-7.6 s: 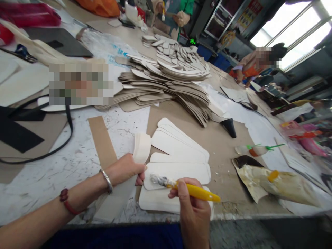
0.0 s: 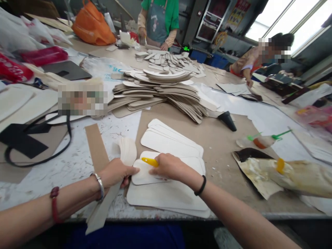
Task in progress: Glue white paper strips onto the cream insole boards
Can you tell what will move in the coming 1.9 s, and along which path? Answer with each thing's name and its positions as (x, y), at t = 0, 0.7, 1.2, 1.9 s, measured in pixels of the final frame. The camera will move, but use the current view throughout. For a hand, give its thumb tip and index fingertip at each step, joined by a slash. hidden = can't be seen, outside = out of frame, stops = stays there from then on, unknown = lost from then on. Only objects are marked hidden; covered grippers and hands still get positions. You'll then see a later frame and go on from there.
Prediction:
yellow-handled glue brush: (155, 164) (205, 167) (208, 167) (221, 178)
bundle of white paper strips: (115, 183) (121, 177) (121, 179) (108, 183)
white paper strip: (153, 173) (167, 172) (165, 173) (170, 172)
left hand: (144, 169)/(129, 180) (141, 170)/(127, 185) (142, 170)/(129, 184) (137, 166)/(125, 177)
right hand: (151, 173)/(156, 169) (198, 170)/(200, 172) (202, 170)/(203, 170) (204, 166)/(210, 177)

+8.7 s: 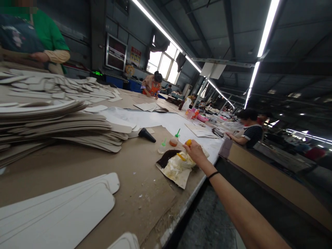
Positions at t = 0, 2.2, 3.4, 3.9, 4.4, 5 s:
yellow-handled glue brush: (189, 144) hidden hidden hidden (117, 231) outside

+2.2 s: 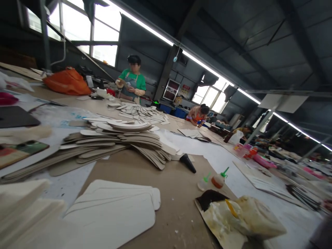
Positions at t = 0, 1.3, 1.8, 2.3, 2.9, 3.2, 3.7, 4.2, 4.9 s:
yellow-handled glue brush: hidden hidden hidden outside (98, 237) (89, 239) (95, 236) (155, 213) (164, 211)

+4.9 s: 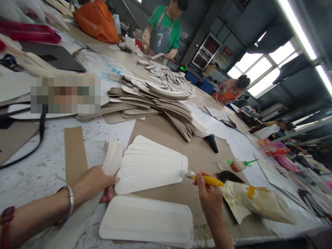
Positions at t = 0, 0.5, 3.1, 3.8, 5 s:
yellow-handled glue brush: (202, 178) (173, 181) (187, 175) (170, 199) (161, 173)
bundle of white paper strips: (96, 194) (96, 195) (110, 169) (127, 202) (109, 238)
white paper strip: hidden hidden hidden (137, 185) (151, 189)
left hand: (119, 178)/(112, 193) (119, 179)/(113, 189) (127, 174)/(114, 186) (156, 215)/(125, 246) (93, 220)/(97, 228)
right hand: (199, 173)/(197, 175) (171, 176)/(169, 177) (189, 180)/(187, 180) (138, 198)/(149, 198) (149, 180)/(160, 184)

